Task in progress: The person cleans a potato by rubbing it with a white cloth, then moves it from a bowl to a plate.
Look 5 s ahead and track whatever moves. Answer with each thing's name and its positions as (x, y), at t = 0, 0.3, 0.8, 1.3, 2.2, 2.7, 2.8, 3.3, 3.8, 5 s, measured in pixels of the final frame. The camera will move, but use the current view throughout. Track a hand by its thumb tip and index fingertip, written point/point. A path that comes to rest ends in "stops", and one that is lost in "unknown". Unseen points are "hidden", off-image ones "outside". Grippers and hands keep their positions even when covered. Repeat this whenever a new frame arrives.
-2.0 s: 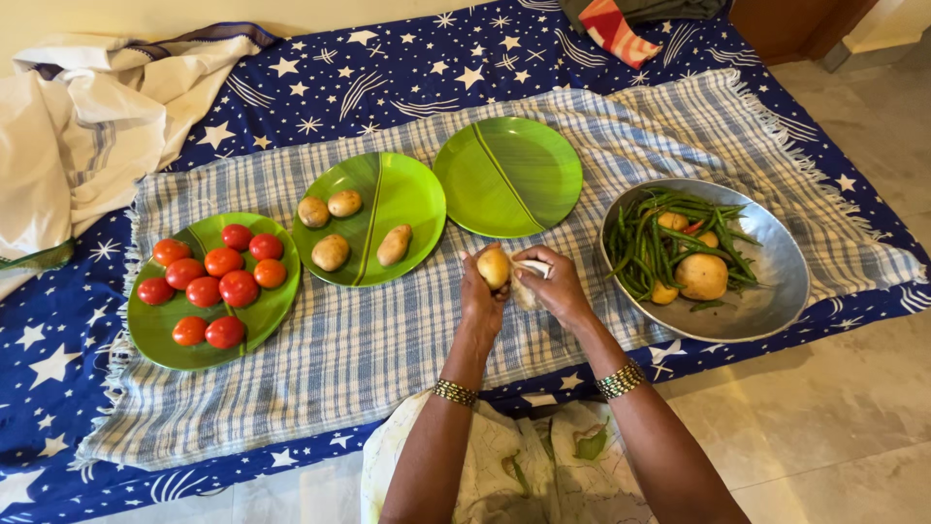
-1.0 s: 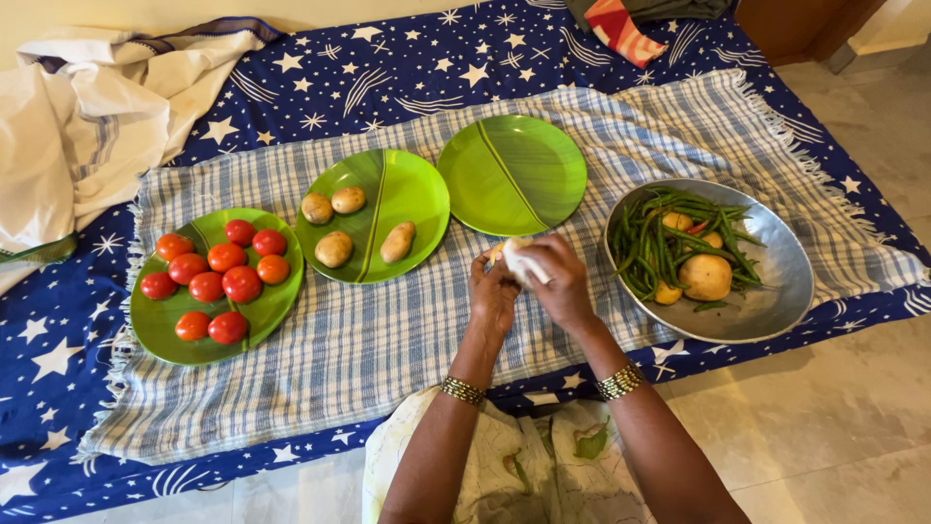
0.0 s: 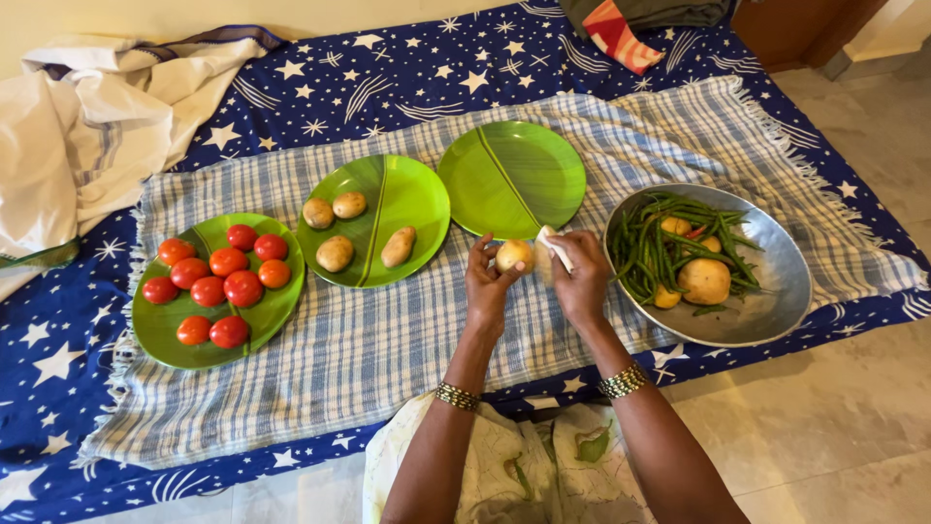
small round potato: (514, 258) (521, 269) (381, 246) (386, 246) (382, 168) stops
small white cloth: (550, 250) (544, 265) (527, 282) (520, 286) (511, 289) (512, 292) (512, 295) (491, 310) stops
left hand: (522, 264)/(491, 233) (541, 285)/(506, 229) (387, 242)/(358, 237) (394, 255)/(367, 234) (591, 326)/(622, 304) (764, 482)/(781, 411) (803, 505)/(819, 419) (721, 301)/(728, 288) (690, 232)/(700, 218) (684, 265)/(689, 225)
right hand: (551, 252)/(549, 241) (539, 258)/(534, 250) (527, 273)/(522, 263) (520, 277)/(516, 270) (510, 282)/(505, 272) (511, 286)/(506, 278) (513, 289)/(505, 280) (493, 304)/(485, 296) stops

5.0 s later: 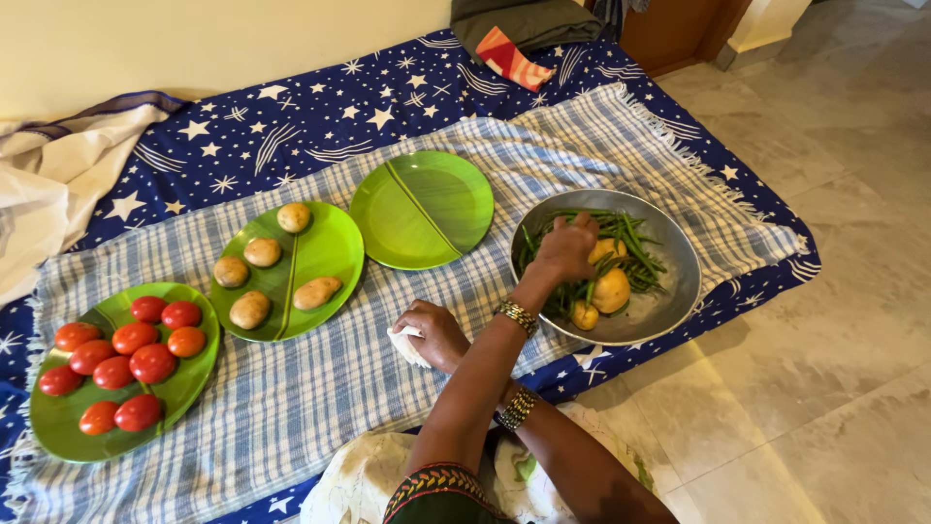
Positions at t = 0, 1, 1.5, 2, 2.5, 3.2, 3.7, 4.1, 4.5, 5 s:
larger oval potato: hidden (392, 313) (399, 345) (406, 381) (427, 426) (465, 507) (437, 490) (402, 392) (408, 357) hidden
small white cloth: (407, 344) (404, 299) (368, 320) (404, 359) (422, 422) (476, 473) (446, 461) (406, 392) (405, 328) (377, 344)
left hand: (589, 273)/(589, 234) (382, 320)/(373, 296) (346, 318)/(371, 292) (403, 351)/(414, 328) (404, 412)/(440, 379) outside/(459, 454) (427, 505)/(432, 442) (395, 374)/(422, 352) (397, 351)/(404, 335) (377, 345)/(396, 326)
right hand: (407, 337)/(397, 330) (402, 307)/(400, 281) (371, 361)/(363, 315) (420, 384)/(419, 366) (418, 450)/(428, 406) (469, 492)/(481, 459) (440, 486)/(454, 451) (398, 411)/(404, 371) (425, 328)/(415, 324) (395, 356)/(379, 342)

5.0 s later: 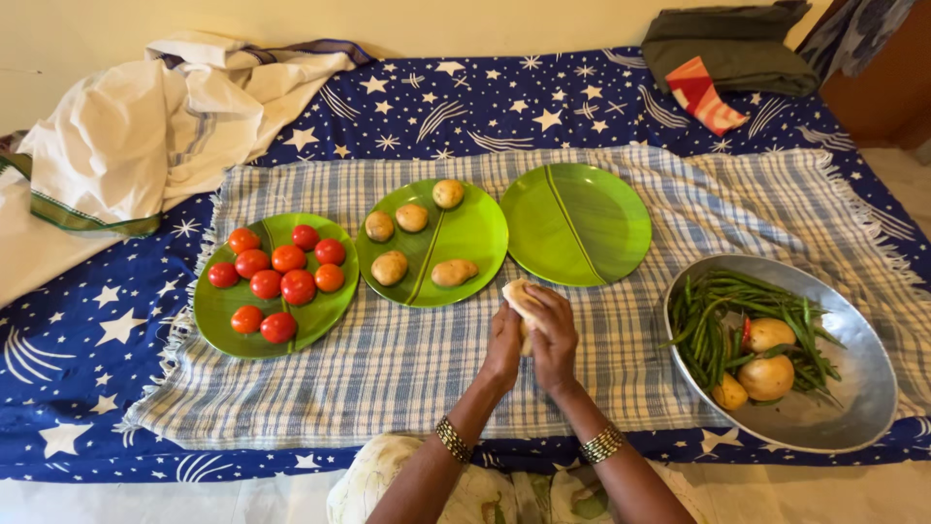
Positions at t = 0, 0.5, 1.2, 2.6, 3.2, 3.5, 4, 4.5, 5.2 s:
larger oval potato: hidden hidden (529, 291) hidden hidden hidden hidden (596, 294) (577, 310)
small white cloth: (521, 303) (519, 251) (538, 275) (576, 264) (579, 259) (600, 260) (549, 277) (601, 267) (592, 281)
left hand: (508, 305)/(524, 294) (511, 263)/(513, 242) (546, 299)/(531, 264) (569, 269)/(579, 258) (558, 263)/(583, 254) (586, 263)/(595, 254) (543, 269)/(565, 271) (584, 269)/(597, 273) (568, 282)/(581, 287)
right hand: (535, 318)/(522, 301) (524, 278)/(516, 257) (556, 295)/(538, 276) (588, 292)/(576, 270) (586, 291)/(573, 269) (613, 285)/(595, 267) (553, 304)/(539, 284) (626, 274)/(600, 258) (619, 278)/(599, 264)

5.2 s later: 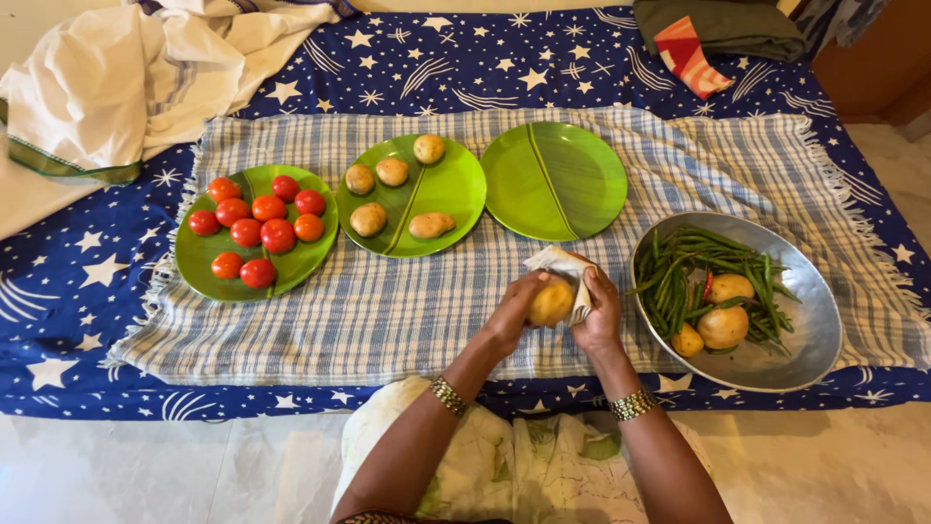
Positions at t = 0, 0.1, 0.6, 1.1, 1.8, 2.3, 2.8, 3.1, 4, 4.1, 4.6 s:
larger oval potato: (550, 301) (536, 295) (564, 268) (572, 267) (565, 277) (554, 283) (543, 290) (537, 293) hidden hidden hidden
small white cloth: (566, 272) (563, 270) (572, 253) (582, 252) (574, 256) (534, 261) (504, 267) (544, 264) (522, 249) stops
left hand: (541, 273)/(556, 278) (525, 268)/(543, 277) (537, 261)/(574, 244) (548, 258)/(577, 242) (542, 258)/(566, 252) (511, 257)/(544, 255) (507, 284)/(511, 265) (529, 293)/(532, 274) (528, 286)/(519, 244) (530, 294)/(533, 251) (531, 282)/(525, 247)
right hand: (594, 269)/(574, 255) (584, 270)/(568, 256) (580, 265)/(568, 246) (589, 269)/(578, 249) (586, 267)/(571, 249) (536, 284)/(523, 267) (513, 293)/(498, 279) (562, 266)/(545, 251) (522, 274)/(513, 258) (528, 271)/(516, 258) (520, 275)/(511, 262)

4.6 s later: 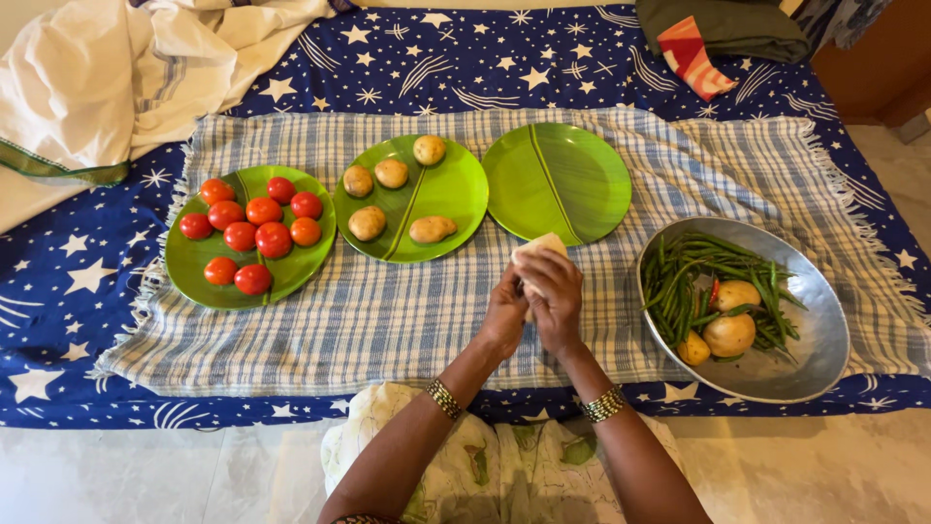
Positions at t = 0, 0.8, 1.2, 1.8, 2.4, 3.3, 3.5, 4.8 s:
larger oval potato: hidden (530, 280) hidden hidden (529, 279) (509, 275) (493, 282) (547, 329)
small white cloth: (537, 255) (532, 275) (520, 271) (511, 276) (535, 269) (518, 279) (508, 272) (562, 337)
left hand: (539, 287)/(532, 251) (540, 289)/(527, 266) (523, 276)/(525, 268) (506, 273)/(531, 282) (522, 277)/(532, 276) (506, 278)/(516, 258) (492, 282)/(517, 264) (532, 336)/(543, 300)
right hand: (529, 281)/(519, 268) (551, 269)/(533, 260) (527, 276)/(519, 266) (522, 277)/(508, 271) (546, 265)/(538, 250) (537, 288)/(520, 244) (507, 297)/(502, 254) (583, 323)/(562, 304)

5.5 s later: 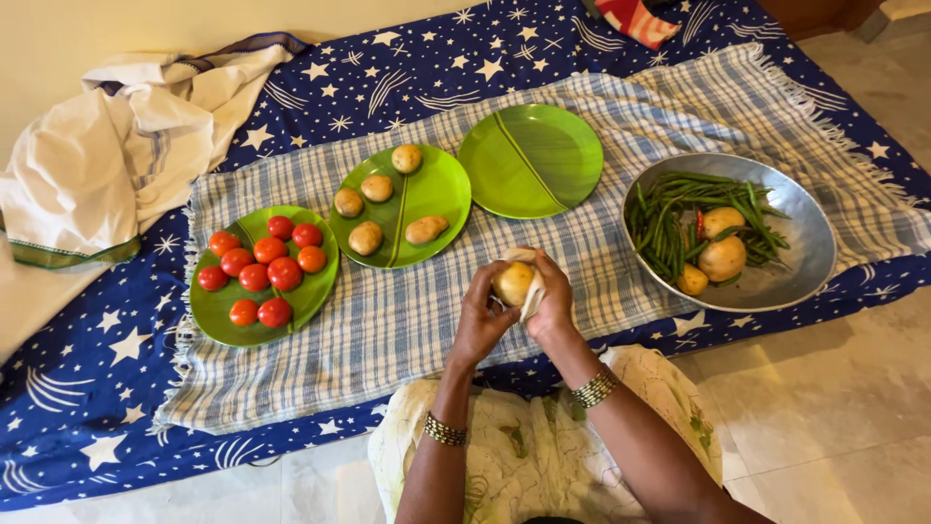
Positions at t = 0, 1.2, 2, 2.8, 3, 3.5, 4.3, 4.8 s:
larger oval potato: (514, 284) (512, 265) (523, 282) (516, 288) (507, 270) (492, 272) (518, 295) (500, 283)
small white cloth: (531, 284) (526, 285) (540, 277) (533, 281) (526, 271) (493, 257) (525, 286) (506, 277)
left hand: (524, 308)/(511, 266) (511, 283)/(500, 251) (515, 290)/(506, 265) (523, 296)/(513, 276) (521, 286)/(495, 258) (513, 278)/(490, 257) (499, 276)/(520, 275) (486, 271)/(513, 276)
right hand: (541, 254)/(520, 254) (545, 249)/(523, 240) (546, 246)/(528, 249) (549, 245)/(533, 250) (541, 241)/(519, 243) (496, 256)/(485, 255) (531, 250)/(512, 251) (489, 283)/(507, 258)

